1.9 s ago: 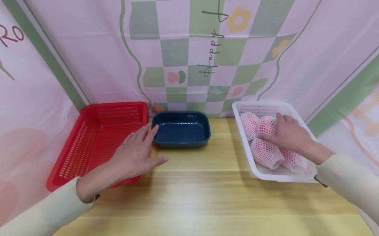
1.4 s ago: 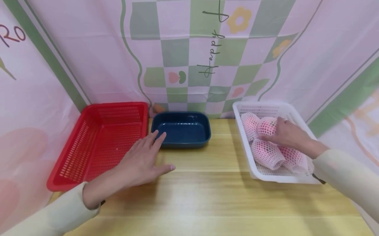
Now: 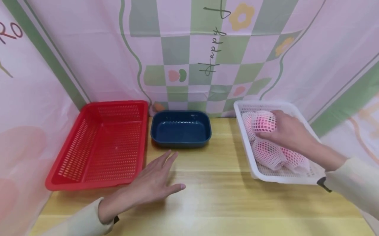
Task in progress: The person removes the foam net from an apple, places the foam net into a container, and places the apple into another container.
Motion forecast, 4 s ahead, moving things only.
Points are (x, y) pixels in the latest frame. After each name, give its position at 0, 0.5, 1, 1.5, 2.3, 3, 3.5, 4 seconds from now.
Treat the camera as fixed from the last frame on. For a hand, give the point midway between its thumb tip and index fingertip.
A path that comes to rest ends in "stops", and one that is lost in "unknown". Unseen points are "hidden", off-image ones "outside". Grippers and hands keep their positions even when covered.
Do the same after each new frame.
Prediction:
red apple: (265, 123) (250, 130) (235, 147) (219, 171) (210, 180) (206, 184) stops
white foam net: (265, 123) (249, 130) (234, 147) (219, 170) (210, 180) (206, 184) stops
left hand: (188, 168) (188, 167) (189, 170) (189, 170) (194, 173) (203, 177) (206, 179) (205, 181)
right hand: (271, 125) (254, 131) (239, 146) (225, 169) (217, 180) (213, 184) stops

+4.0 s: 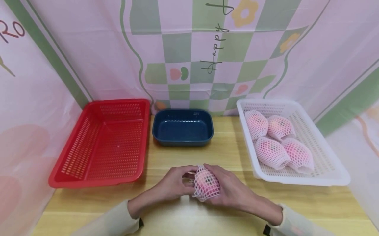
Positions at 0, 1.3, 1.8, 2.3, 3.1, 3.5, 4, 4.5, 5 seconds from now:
red apple: (207, 183) (199, 177) (194, 175) (192, 173) (188, 174) (181, 172) (163, 164) (140, 144) (122, 123)
white foam net: (207, 183) (206, 178) (204, 176) (204, 174) (214, 165) (219, 145) (211, 131) (207, 121) (201, 117)
left hand: (206, 180) (206, 175) (205, 174) (202, 172) (202, 172) (195, 170) (178, 161) (152, 140) (134, 118)
right hand: (213, 182) (211, 176) (215, 175) (221, 175) (235, 165) (237, 146) (228, 128) (222, 117) (214, 112)

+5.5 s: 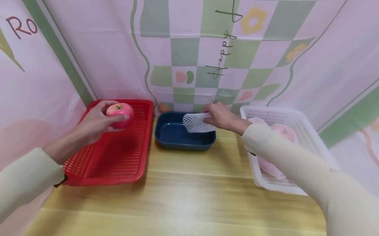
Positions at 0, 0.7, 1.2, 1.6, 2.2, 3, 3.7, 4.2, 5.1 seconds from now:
red apple: (120, 115) (116, 115) (116, 117) (116, 119) (114, 123) (114, 123) (114, 126) (113, 126) (112, 127)
left hand: (132, 109) (131, 111) (131, 115) (129, 118) (128, 120) (124, 119) (119, 120) unknown
right hand: (210, 118) (208, 122) (217, 116) (235, 117) (269, 130) (282, 158) (275, 153) stops

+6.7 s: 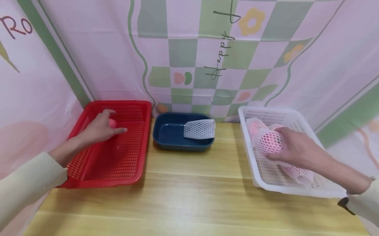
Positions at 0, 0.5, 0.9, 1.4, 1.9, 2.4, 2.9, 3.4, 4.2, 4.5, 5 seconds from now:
red apple: (271, 143) (258, 145) (247, 152) (238, 161) (230, 170) (223, 181) (219, 187) (216, 191) stops
white foam net: (269, 143) (256, 145) (245, 151) (236, 160) (228, 170) (222, 181) (218, 187) (215, 191) stops
left hand: (127, 121) (141, 129) (154, 137) (167, 147) (173, 155) (180, 165) (188, 174) (195, 182) (205, 187) (209, 186) (210, 186)
right hand: (277, 144) (264, 146) (253, 153) (244, 160) (237, 171) (232, 182) (228, 187) (226, 191) (223, 192) stops

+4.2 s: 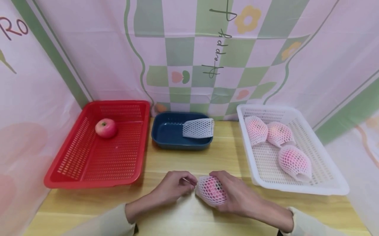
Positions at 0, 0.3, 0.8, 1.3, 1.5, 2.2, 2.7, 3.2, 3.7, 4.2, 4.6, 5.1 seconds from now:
red apple: (213, 190) (212, 190) (212, 190) (211, 190) (212, 189) (207, 188) (205, 187) (203, 186) (199, 183) (196, 183) (192, 185) (184, 187)
white foam net: (211, 190) (211, 190) (211, 190) (210, 190) (210, 189) (210, 188) (208, 188) (209, 188) (208, 186) (214, 185) (222, 172) (220, 152)
left hand: (204, 186) (208, 185) (209, 185) (210, 187) (212, 187) (214, 186) (213, 186) (214, 186) (210, 181) (209, 180) (204, 180) (197, 183)
right hand: (222, 190) (221, 191) (221, 191) (220, 190) (220, 189) (217, 185) (215, 185) (216, 185) (220, 186) (230, 183) (238, 171) (236, 150)

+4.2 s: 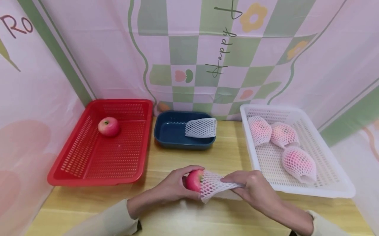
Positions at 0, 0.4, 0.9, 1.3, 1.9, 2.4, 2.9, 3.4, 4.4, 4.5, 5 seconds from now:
red apple: (198, 183) (194, 185) (186, 187) (178, 186) (157, 165) (142, 133) (132, 113) (129, 106) (131, 115) (131, 115) (133, 119)
white foam net: (216, 186) (225, 173) (223, 152) (215, 139) (202, 128) (194, 129) (191, 133) (191, 135) (196, 136) stops
left hand: (211, 181) (207, 181) (199, 183) (190, 181) (168, 160) (153, 128) (143, 105) (141, 99) (146, 111) (145, 112) (146, 116)
right hand: (233, 184) (241, 172) (239, 150) (231, 137) (216, 124) (206, 124) (203, 128) (203, 130) (236, 128) (242, 129) (270, 133)

